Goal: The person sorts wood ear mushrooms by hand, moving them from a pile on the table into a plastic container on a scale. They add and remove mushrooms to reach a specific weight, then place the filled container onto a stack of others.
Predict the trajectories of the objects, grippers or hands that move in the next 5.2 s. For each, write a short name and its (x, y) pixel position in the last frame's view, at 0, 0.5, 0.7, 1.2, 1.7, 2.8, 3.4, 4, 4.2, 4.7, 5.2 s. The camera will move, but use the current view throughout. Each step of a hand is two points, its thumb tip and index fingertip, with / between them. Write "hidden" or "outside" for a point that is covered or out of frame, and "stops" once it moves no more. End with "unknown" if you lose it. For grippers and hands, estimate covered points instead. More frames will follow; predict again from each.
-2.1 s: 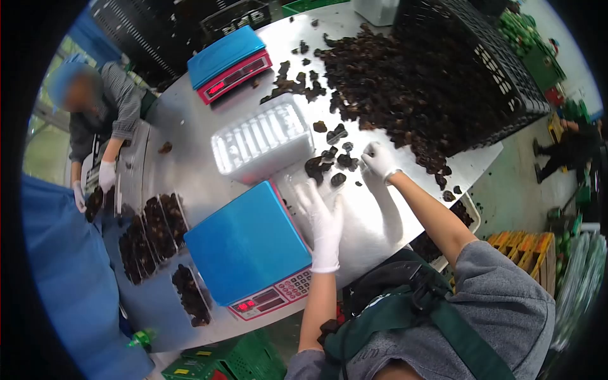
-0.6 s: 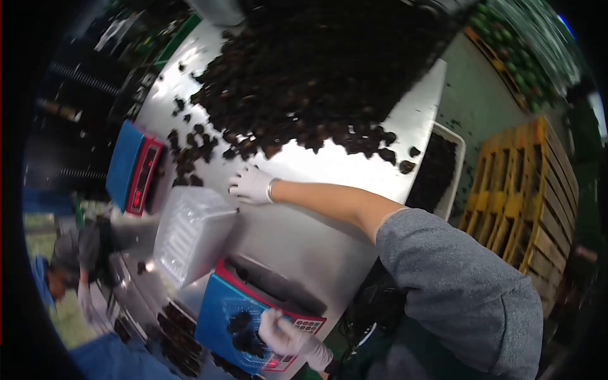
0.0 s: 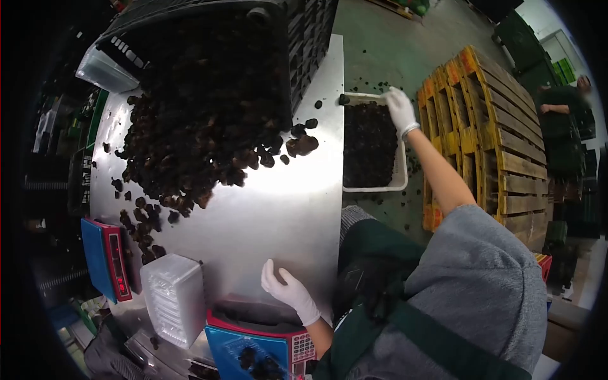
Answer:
left hand: (281, 271)/(270, 261) (245, 243)/(221, 245) (232, 227)/(211, 229) (231, 259)/(212, 254) (240, 273)/(226, 268) (253, 292)/(237, 291) (245, 289)/(231, 290) stops
right hand: (387, 97)/(385, 93) (208, 166)/(196, 142) (216, 203)/(203, 190) (241, 184)/(222, 163) (216, 231)/(201, 216) (235, 271)/(215, 256) (209, 196)/(195, 183) (272, 251)/(252, 240) (245, 216)/(229, 196) (215, 216)/(209, 202) (356, 119)/(356, 110)

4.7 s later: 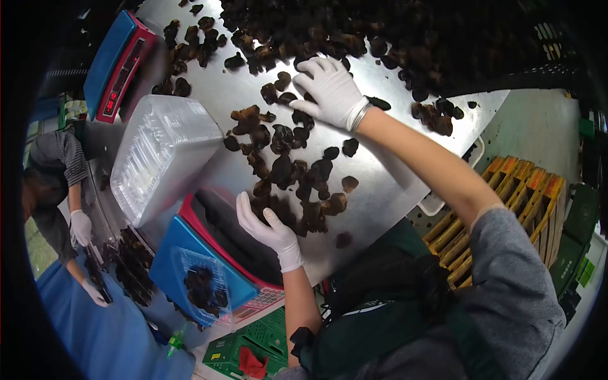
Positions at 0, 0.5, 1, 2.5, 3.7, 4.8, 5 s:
left hand: (267, 206)/(244, 194) (265, 207)/(245, 195) (291, 194)/(287, 189) (366, 236)/(340, 216) (261, 210)/(237, 203) (265, 207)/(238, 202) (265, 207)/(240, 201)
right hand: (294, 101)/(301, 81) (483, 148)/(489, 142) (328, 181)/(318, 172) (430, 158)/(450, 138) (344, 58)/(339, 31) (306, 204)/(292, 178) (300, 101)/(290, 79)

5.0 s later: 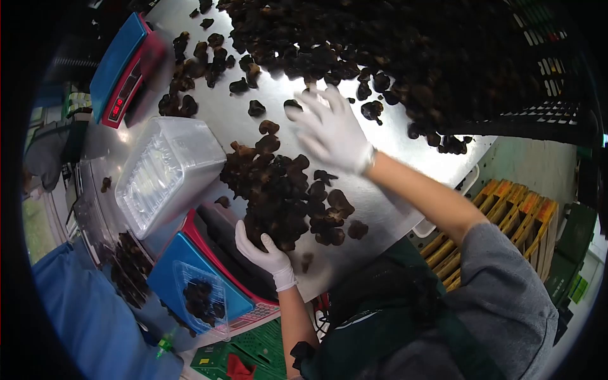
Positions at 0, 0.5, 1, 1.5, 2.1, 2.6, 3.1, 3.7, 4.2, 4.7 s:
handful of wood ear mushrooms: (275, 195) (275, 195) (275, 195) (291, 206) (292, 217) (304, 219) (305, 232) (305, 232) (295, 239) (199, 312)
left hand: (265, 231)/(241, 223) (262, 233)/(241, 223) (266, 237)/(236, 226) (279, 238)/(250, 215) (286, 243)/(262, 214) (302, 251)/(281, 232) (277, 260)/(263, 247) (303, 260)/(261, 234) (298, 262)/(279, 233) (208, 321)/(183, 309)
right hand: (303, 136)/(296, 115) (448, 173)/(454, 165) (278, 124)/(272, 118) (309, 213)/(298, 195) (303, 240)/(272, 220) (300, 224)/(301, 195) (320, 222)/(329, 218) (395, 235)/(415, 196) (308, 259)/(293, 246) (206, 321)/(189, 312)

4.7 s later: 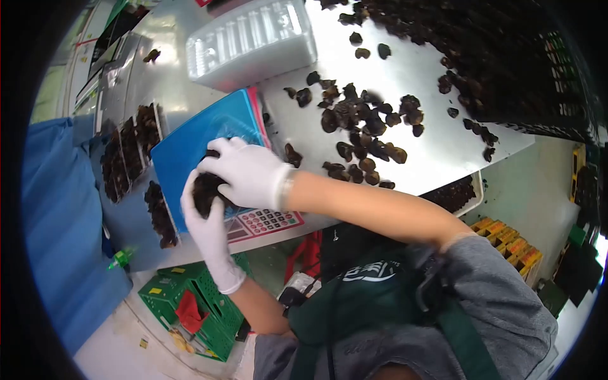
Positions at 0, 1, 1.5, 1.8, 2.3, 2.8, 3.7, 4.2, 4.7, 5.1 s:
handful of wood ear mushrooms: (209, 188) (222, 178) (222, 178) (222, 178) hidden hidden hidden hidden hidden hidden
handful of wood ear mushrooms: (366, 157) (366, 157) (373, 163) (308, 174) (227, 174) (227, 174) hidden hidden hidden hidden
small bunch of wood ear mushrooms: hidden hidden hidden hidden hidden (337, 127) (345, 127) (241, 150) (231, 150) hidden
left hand: (218, 198)/(196, 172) (361, 188)/(327, 146) (368, 177)/(363, 144) (308, 191)/(285, 159) (194, 223)/(158, 195) (182, 261)/(167, 249) (204, 243)/(194, 229) (203, 238)/(196, 227) (191, 260)/(186, 252) (209, 269)/(203, 260)
right hand: (223, 188)/(209, 170) (399, 125)/(406, 101) (384, 171)/(373, 149) (317, 179)/(294, 163) (266, 140)/(249, 124) (328, 150)/(318, 130) (337, 131)/(329, 120) (218, 175)/(216, 154) (294, 141)/(291, 138) (255, 183)/(236, 182)

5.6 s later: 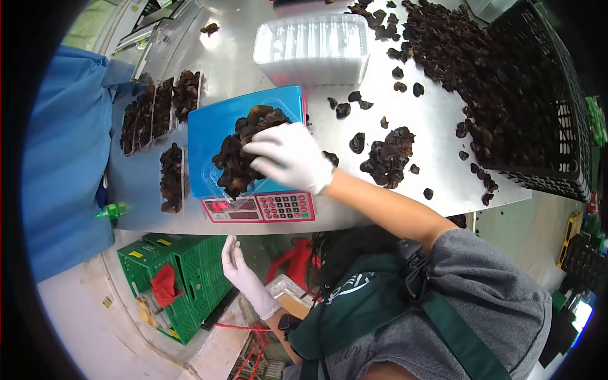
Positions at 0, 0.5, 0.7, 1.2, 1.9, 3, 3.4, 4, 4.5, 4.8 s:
clear plastic tray: (252, 147) (252, 147) (252, 147) (252, 147) (252, 147) (227, 165) (152, 195) (146, 192) (149, 183) (149, 183)
left hand: (235, 248)/(230, 237) (245, 245)/(239, 234) (240, 233)/(238, 222) (211, 232)/(208, 220) (198, 231)/(196, 221) (202, 202)/(205, 207) (152, 233)/(156, 237) (149, 218)/(151, 221) (152, 229)/(155, 226) (159, 222)/(163, 216)
right hand: (257, 166)/(252, 150) (315, 131)/(312, 123) (233, 191)/(221, 179) (362, 143)/(357, 136) (262, 154)/(261, 143) (267, 137)/(263, 126) (164, 157)/(160, 153) (145, 166)/(142, 163) (313, 64)/(317, 59) (310, 57)/(315, 55)

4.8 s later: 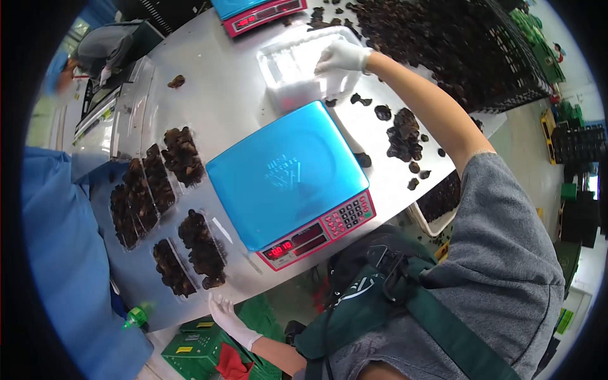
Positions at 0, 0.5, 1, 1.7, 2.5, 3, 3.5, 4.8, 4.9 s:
clear plastic tray: (309, 59) (304, 168) (310, 168) (319, 159) stops
small bunch of wood ear mushrooms: hidden hidden hidden hidden (422, 141) (422, 141) (406, 152) (298, 170) (298, 170)
left hand: (209, 301)/(209, 293) (292, 223)/(281, 205) (321, 205)/(316, 195) (406, 157)/(409, 140) (382, 113)/(379, 106) (382, 184)/(381, 173) (390, 170)/(389, 146) (401, 191)/(390, 166) (399, 181)/(385, 160)
right hand: (319, 72)/(319, 70) (317, 204)/(310, 197) (373, 138)/(372, 131) (392, 175)/(387, 153) (417, 107)/(415, 103) (428, 133)/(425, 131) (410, 158)/(402, 141) (406, 193)/(408, 166) (404, 183)/(408, 156)

